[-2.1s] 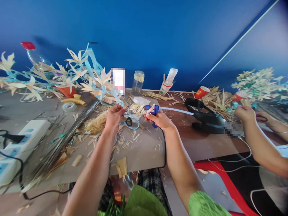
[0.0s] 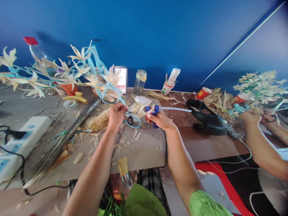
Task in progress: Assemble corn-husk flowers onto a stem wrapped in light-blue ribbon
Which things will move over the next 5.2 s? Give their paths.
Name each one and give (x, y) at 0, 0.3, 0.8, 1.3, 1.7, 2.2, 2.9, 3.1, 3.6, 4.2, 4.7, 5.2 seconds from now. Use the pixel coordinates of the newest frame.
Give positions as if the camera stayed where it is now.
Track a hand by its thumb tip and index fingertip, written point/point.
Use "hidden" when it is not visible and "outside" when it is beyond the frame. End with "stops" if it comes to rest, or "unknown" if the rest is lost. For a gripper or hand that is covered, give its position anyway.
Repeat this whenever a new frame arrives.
blue hot glue gun: (151, 111) (151, 111) (151, 111) (152, 111) (153, 111) (153, 110) (155, 106) (152, 109) (155, 113) stops
corn-husk flower stem wrapped in light-blue ribbon: (115, 92) (115, 92) (114, 93) (114, 93) (115, 94) (115, 93) (115, 94) (116, 93) (118, 95) (122, 95) (122, 95) (124, 96)
left hand: (129, 107)/(125, 110) (129, 107)/(125, 111) (128, 107)/(125, 111) (128, 107)/(125, 111) (128, 107)/(125, 111) (128, 108)/(125, 111) (128, 107)/(126, 111) (129, 107)/(126, 111) (131, 108)/(128, 112) (138, 108)/(134, 111) unknown
right hand: (147, 116)/(149, 120) (147, 115)/(149, 120) (147, 116)/(149, 121) (147, 116)/(149, 120) (148, 115)/(150, 120) (149, 115)/(149, 119) (149, 108)/(151, 114) (149, 113)/(154, 111) (133, 115)/(135, 112) (136, 112)/(135, 121) (131, 115)/(135, 116) (134, 112)/(139, 116)

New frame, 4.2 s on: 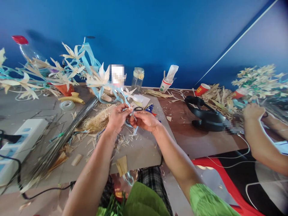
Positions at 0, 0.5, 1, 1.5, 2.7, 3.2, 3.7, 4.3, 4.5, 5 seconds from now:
right hand: (133, 112)/(133, 121) (128, 114)/(133, 115) (132, 111)/(136, 116) (132, 112)/(136, 119) (131, 115)/(133, 120) (131, 116)/(135, 123) (140, 106)/(133, 120) (130, 118)/(129, 116) (131, 115)/(131, 119) (131, 113)/(131, 126)

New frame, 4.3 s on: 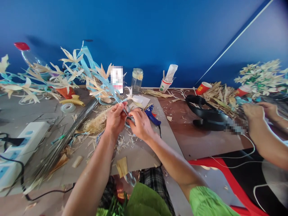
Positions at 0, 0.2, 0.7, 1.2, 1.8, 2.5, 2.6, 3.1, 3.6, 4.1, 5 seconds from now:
blue hot glue gun: (151, 114) (151, 114) (151, 114) (151, 114) (151, 114) (151, 114) (151, 114) (149, 114) (147, 114) (145, 115) (148, 113)
corn-husk flower stem wrapped in light-blue ribbon: (116, 96) (116, 96) (119, 96) (117, 98) (120, 98) (148, 95) (145, 93) (144, 93) (149, 95) (129, 92) (130, 90)
left hand: (124, 103)/(126, 104) (127, 104)/(127, 106) (125, 105)/(128, 106) (126, 104)/(127, 106) (127, 105)/(130, 106) (139, 110)/(140, 110) (141, 113)/(141, 113) (143, 115)/(141, 118) (144, 113)/(142, 115) (132, 108)/(131, 109) (131, 109)/(130, 109)
right hand: (129, 119)/(128, 117) (131, 116)/(131, 120) (130, 114)/(131, 128) (127, 120)/(129, 118) (129, 116)/(131, 122) (143, 106)/(140, 108) (142, 107)/(139, 110) (148, 102)/(139, 104) (144, 104)/(143, 106) (144, 106)/(142, 112) (149, 119)/(152, 107)

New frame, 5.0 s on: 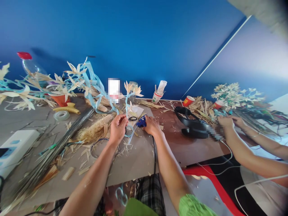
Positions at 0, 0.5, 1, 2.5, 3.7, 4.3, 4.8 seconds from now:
blue hot glue gun: (142, 122) (156, 110) (145, 117) (144, 118) (145, 118) (150, 115) (149, 115)
right hand: (143, 128)/(145, 116) (159, 110)/(155, 108) (148, 113)/(140, 119) (139, 118)/(141, 127) (141, 119)/(141, 129) (145, 114)/(143, 123) (143, 115)/(142, 123)

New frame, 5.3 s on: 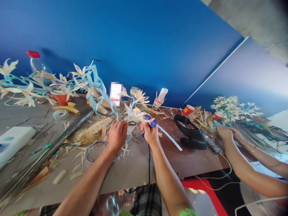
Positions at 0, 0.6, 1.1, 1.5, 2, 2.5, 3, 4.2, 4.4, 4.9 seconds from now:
blue hot glue gun: (149, 121) (149, 122) (146, 121) (143, 125) (151, 122) stops
corn-husk flower stem wrapped in light-blue ribbon: (131, 107) (133, 107) (128, 105) (130, 105) (142, 109) (130, 107) (142, 112) (143, 114) (144, 115) (134, 109)
left hand: (126, 125)/(127, 125) (126, 124)/(128, 125) (124, 123)/(125, 124) (126, 124)/(127, 125) (137, 129)/(136, 131) (132, 125)/(130, 127) (136, 128)/(135, 130) (139, 130)/(136, 134) (139, 131)/(137, 134) (134, 126)/(132, 130)
right hand: (144, 121)/(144, 128) (145, 121)/(141, 121) (142, 124)/(153, 115) (144, 124)/(147, 120) (138, 121)/(133, 122) (141, 119)/(137, 118) (138, 119)/(138, 123) (140, 122)/(139, 126) (138, 121)/(140, 126) (142, 120)/(133, 123)

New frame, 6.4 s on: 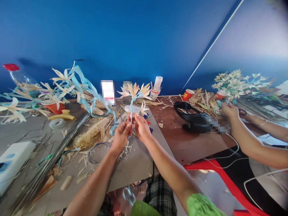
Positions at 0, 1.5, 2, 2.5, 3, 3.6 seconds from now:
corn-husk flower stem wrapped in light-blue ribbon: (132, 105) (118, 116) (119, 114) stops
left hand: (133, 124)/(132, 128) (126, 123)/(124, 125) (124, 120)/(126, 127) (127, 124)/(127, 129) (129, 121)/(126, 125) (126, 122)/(130, 122)
right hand: (136, 114)/(130, 118) (125, 126)/(125, 130) (125, 126)/(127, 133) (127, 126)/(127, 134) (126, 127)/(127, 132) (127, 126)/(128, 134)

